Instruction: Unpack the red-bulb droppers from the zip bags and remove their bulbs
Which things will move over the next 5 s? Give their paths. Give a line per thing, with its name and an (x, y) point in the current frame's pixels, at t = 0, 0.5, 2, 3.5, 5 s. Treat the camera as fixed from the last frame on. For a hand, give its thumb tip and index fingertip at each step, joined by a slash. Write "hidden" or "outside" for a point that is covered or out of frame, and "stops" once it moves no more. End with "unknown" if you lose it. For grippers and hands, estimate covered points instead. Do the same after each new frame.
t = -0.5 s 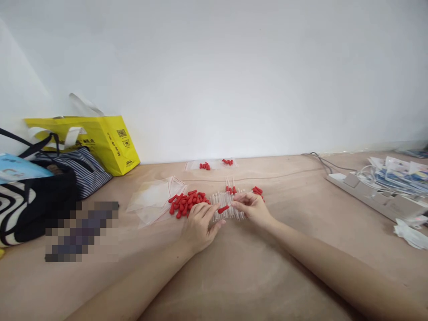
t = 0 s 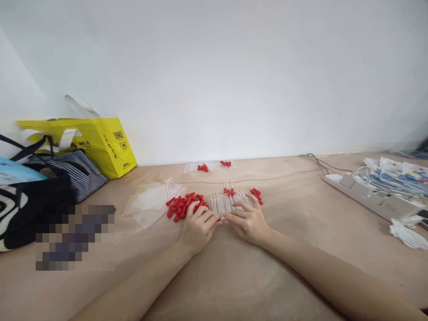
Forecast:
red rubber bulb: (220, 218) (219, 221) (168, 188) hidden hidden
glass dropper with red bulb: (232, 189) (232, 189) (232, 189) (234, 179) (223, 219)
left hand: (219, 219)/(220, 218) (218, 222)/(219, 221) (178, 186)/(177, 189) (203, 217)/(205, 219) (213, 222)/(218, 225)
right hand: (230, 218)/(223, 216) (229, 219)/(226, 221) (240, 191)/(243, 188) (233, 174)/(233, 174) (233, 219)/(227, 221)

